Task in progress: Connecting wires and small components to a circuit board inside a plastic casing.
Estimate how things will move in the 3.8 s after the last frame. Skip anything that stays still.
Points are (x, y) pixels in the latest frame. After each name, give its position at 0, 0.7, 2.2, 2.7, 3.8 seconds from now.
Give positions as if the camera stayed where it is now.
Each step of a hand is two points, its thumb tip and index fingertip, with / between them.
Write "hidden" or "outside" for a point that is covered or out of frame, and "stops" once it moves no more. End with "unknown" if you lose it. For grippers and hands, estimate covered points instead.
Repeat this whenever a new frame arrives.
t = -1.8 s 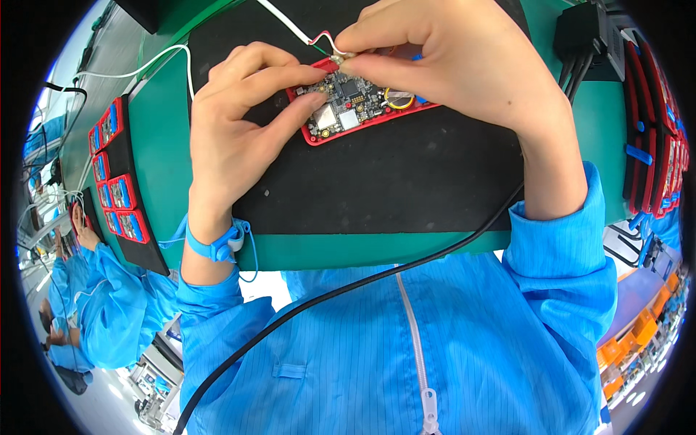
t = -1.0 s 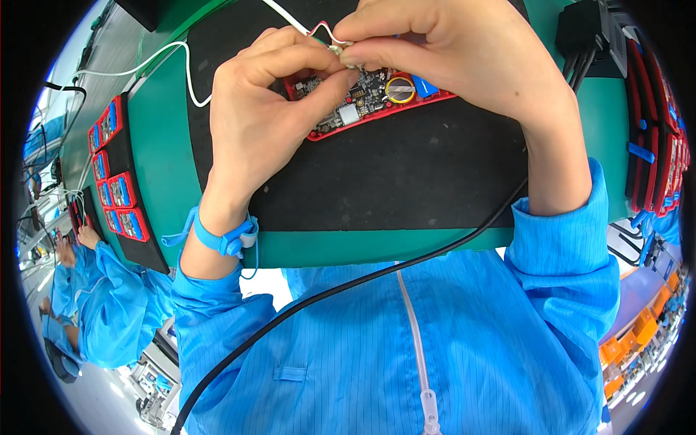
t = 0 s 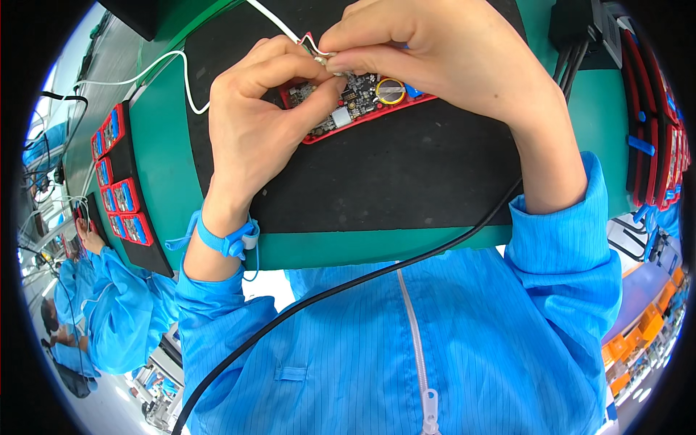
white cable with test probe wires: (298, 41) (300, 41) (315, 33) (309, 33) (292, 50)
left hand: (335, 86)/(332, 77) (333, 87)/(332, 77) (336, 86)/(327, 61) (329, 70)/(325, 54) (339, 82)/(338, 72)
right hand: (341, 57)/(367, 58) (343, 63)/(369, 59) (348, 74)/(365, 64) (353, 63)/(362, 54) (328, 48)/(322, 46)

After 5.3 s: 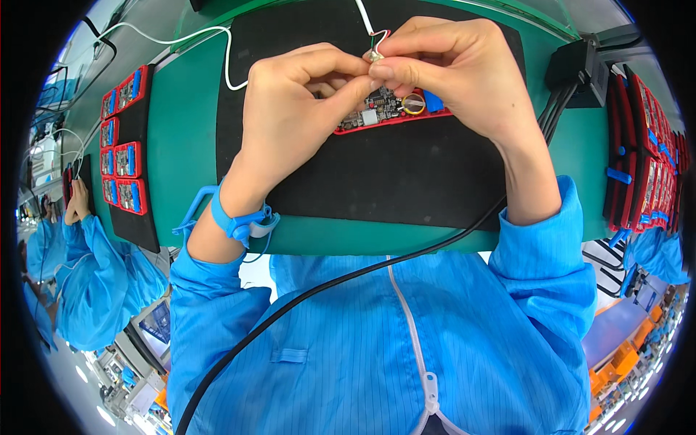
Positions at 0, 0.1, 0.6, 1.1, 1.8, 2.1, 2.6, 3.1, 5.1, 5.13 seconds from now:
white cable with test probe wires: (371, 33) (375, 33) (364, 34) (366, 35) (368, 39) (365, 38) (367, 37) (369, 39) (363, 45) (364, 46)
white USB cable: (228, 32) (228, 32) (228, 32) (228, 32) (228, 32) (228, 32) (228, 32) (228, 32) (221, 72) (221, 71)
left hand: (361, 75)/(366, 70) (365, 78)/(368, 70) (371, 77)/(374, 68) (372, 81)/(370, 75) (372, 87)/(370, 79) (369, 86)/(367, 79) (368, 86)/(366, 77) (367, 85)/(368, 77) (305, 108)/(305, 98) (305, 108)/(305, 98)
right hand: (379, 66)/(373, 58) (385, 66)/(377, 57) (393, 60)/(385, 50) (391, 63)/(383, 52) (390, 71)/(390, 62) (389, 71)/(389, 60) (389, 70)/(389, 61) (388, 74)/(390, 63) stops

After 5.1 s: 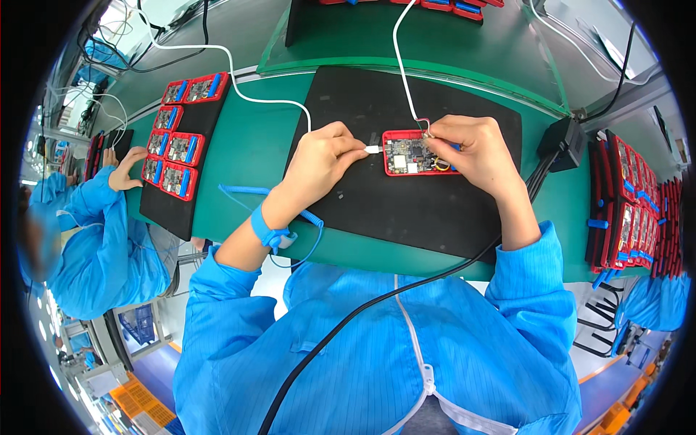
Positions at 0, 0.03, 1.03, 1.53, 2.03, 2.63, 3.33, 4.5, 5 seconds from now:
left hand: (362, 154)/(363, 147) (361, 154)/(363, 147) (372, 143)/(369, 139) (370, 152)/(367, 145) stops

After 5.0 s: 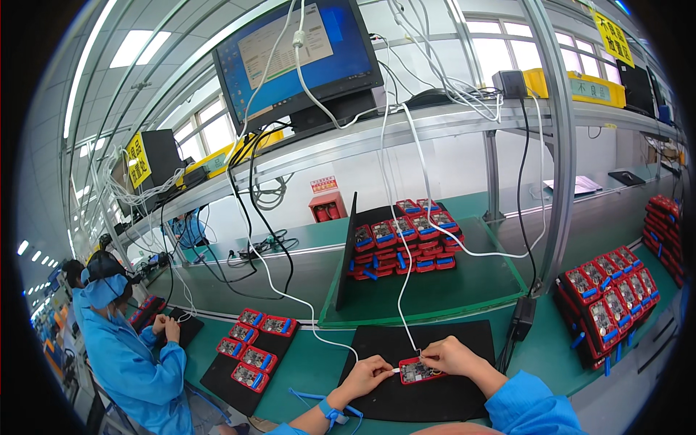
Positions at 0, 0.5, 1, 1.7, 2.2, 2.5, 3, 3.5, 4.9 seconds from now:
circuit board in red casing: (422, 370) (422, 370) (422, 370) (422, 370) (422, 370) (422, 370) (422, 370) (436, 368) (387, 211)
white cable with test probe wires: (415, 348) (415, 348) hidden hidden (414, 347) (416, 350) (424, 334) (459, 310) (463, 316)
white USB cable: (353, 350) (353, 350) (354, 350) (353, 349) (353, 348) (353, 352) (354, 343) (349, 335) (349, 335)
left hand: (393, 373)/(391, 370) (393, 372)/(391, 370) (393, 373)/(391, 370) (393, 373)/(391, 370) (392, 372)/(391, 369) (393, 377)/(393, 370) (396, 369)/(396, 365) (433, 392)/(437, 354) (385, 208)/(390, 199)

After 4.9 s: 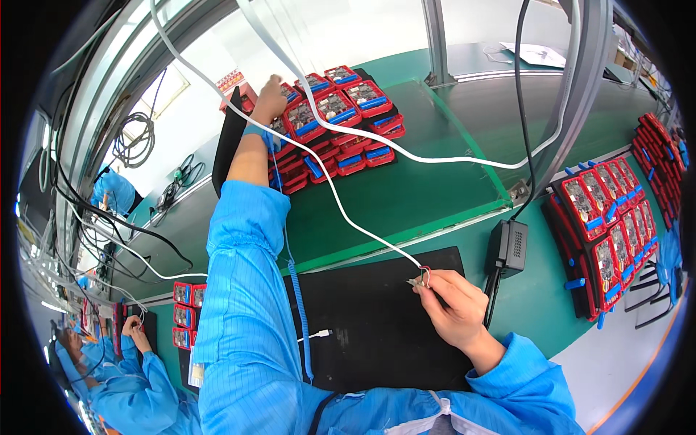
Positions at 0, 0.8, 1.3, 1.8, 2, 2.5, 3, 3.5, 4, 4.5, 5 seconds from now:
circuit board in red casing: (212, 366) (212, 366) (218, 362) (292, 361) (365, 331) (377, 338) stops
white cable with test probe wires: (420, 266) (426, 246) (418, 239) (395, 251) (397, 258) (387, 283) (368, 304) (370, 301) (364, 307) stops
left hand: (282, 93)/(287, 80) (292, 192)/(288, 173) (239, 366)/(199, 352) (318, 376)/(279, 319) (380, 349)/(363, 286) (377, 352)/(358, 304) (373, 336)/(363, 316) (370, 323)/(367, 314) (369, 329)/(369, 321) (371, 330)/(370, 321) unknown
right hand: (418, 285)/(423, 277) (433, 266)/(430, 260) (428, 253)/(424, 247) (403, 266)/(403, 259) (404, 272)/(403, 264) (398, 299)/(394, 292) (383, 319)/(382, 312) (382, 321)/(382, 313) (380, 324)/(379, 316) stops

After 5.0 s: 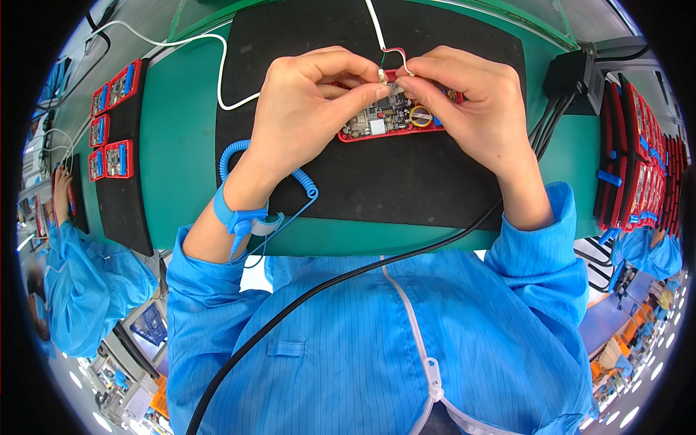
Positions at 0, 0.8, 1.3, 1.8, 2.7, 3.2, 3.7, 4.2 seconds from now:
white USB cable: (224, 40) (224, 40) (224, 40) (224, 40) (224, 40) (224, 40) (226, 39) (236, 56)

